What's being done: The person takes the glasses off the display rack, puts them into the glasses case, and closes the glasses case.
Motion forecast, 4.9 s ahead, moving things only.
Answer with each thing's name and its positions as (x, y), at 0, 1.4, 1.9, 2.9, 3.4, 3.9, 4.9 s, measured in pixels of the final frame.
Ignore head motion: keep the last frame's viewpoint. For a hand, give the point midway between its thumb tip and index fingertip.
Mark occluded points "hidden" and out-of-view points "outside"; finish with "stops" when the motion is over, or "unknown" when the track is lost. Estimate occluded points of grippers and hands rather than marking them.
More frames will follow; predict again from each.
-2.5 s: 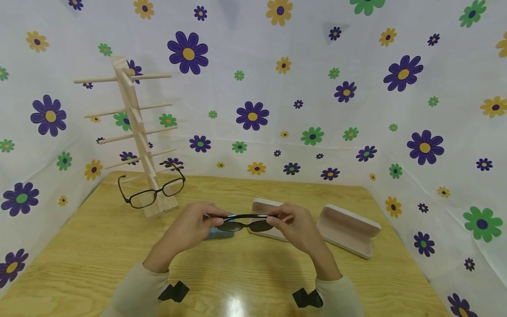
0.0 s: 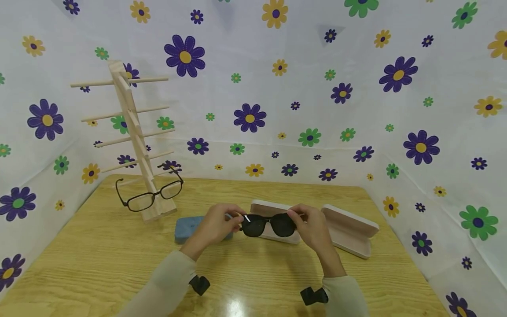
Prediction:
right hand: (288, 211) (296, 216) (297, 217) (298, 221) (296, 223) (296, 224) (301, 223)

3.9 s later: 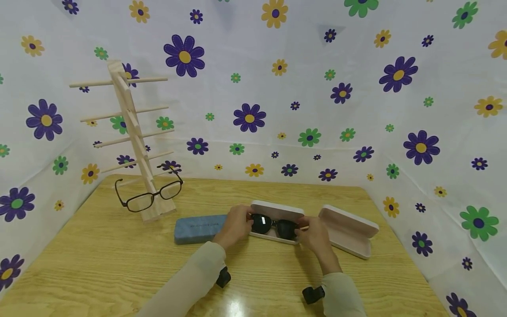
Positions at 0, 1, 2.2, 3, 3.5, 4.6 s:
left hand: (256, 215) (250, 208) (258, 201) (258, 205) (257, 207) (257, 213)
right hand: (296, 224) (300, 223) (297, 207) (297, 211) (297, 215) (297, 219)

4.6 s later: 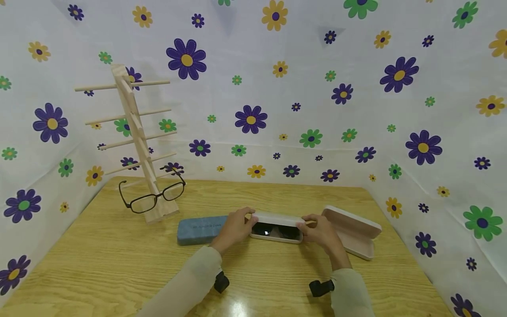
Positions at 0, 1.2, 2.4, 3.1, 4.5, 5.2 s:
left hand: (259, 213) (259, 228) (222, 209) (191, 208) (139, 193) (138, 198)
right hand: (299, 220) (299, 227) (264, 202) (232, 199) (187, 186) (187, 187)

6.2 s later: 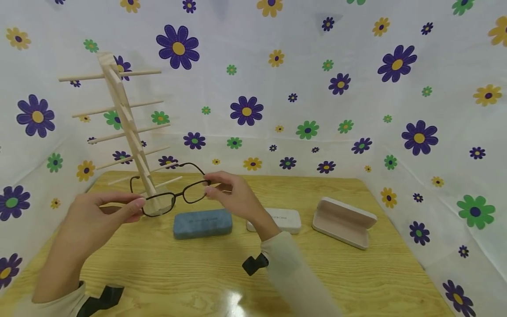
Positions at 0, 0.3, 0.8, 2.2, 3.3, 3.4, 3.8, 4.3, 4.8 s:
black-framed clear eyeglasses: (177, 196) (195, 200) (224, 205) (245, 210) (242, 214) stops
left hand: (150, 198) (169, 199) (200, 202) (221, 195) (221, 198) (221, 198) (223, 201) stops
right hand: (208, 183) (225, 186) (251, 192) (272, 196) (265, 209) stops

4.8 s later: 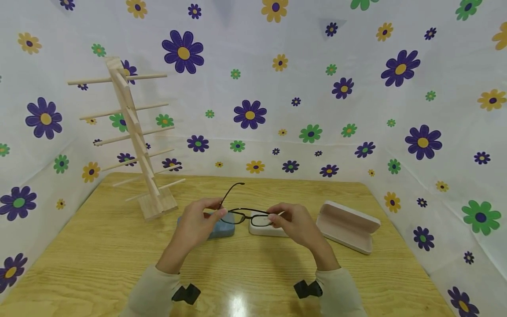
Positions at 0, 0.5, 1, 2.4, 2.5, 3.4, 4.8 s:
black-framed clear eyeglasses: (247, 218) (251, 217) (254, 218) (317, 220) (324, 222) (342, 227) (345, 232)
left hand: (228, 203) (231, 206) (236, 209) (294, 211) (301, 213) (319, 217) (325, 205)
right hand: (269, 214) (273, 210) (277, 209) (339, 217) (346, 220) (366, 227) (378, 218)

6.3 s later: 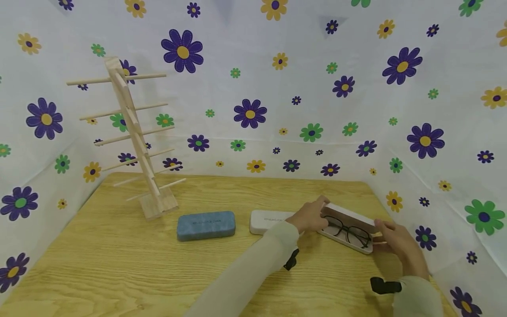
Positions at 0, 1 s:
left hand: (327, 211) (316, 214)
right hand: (374, 219) (362, 223)

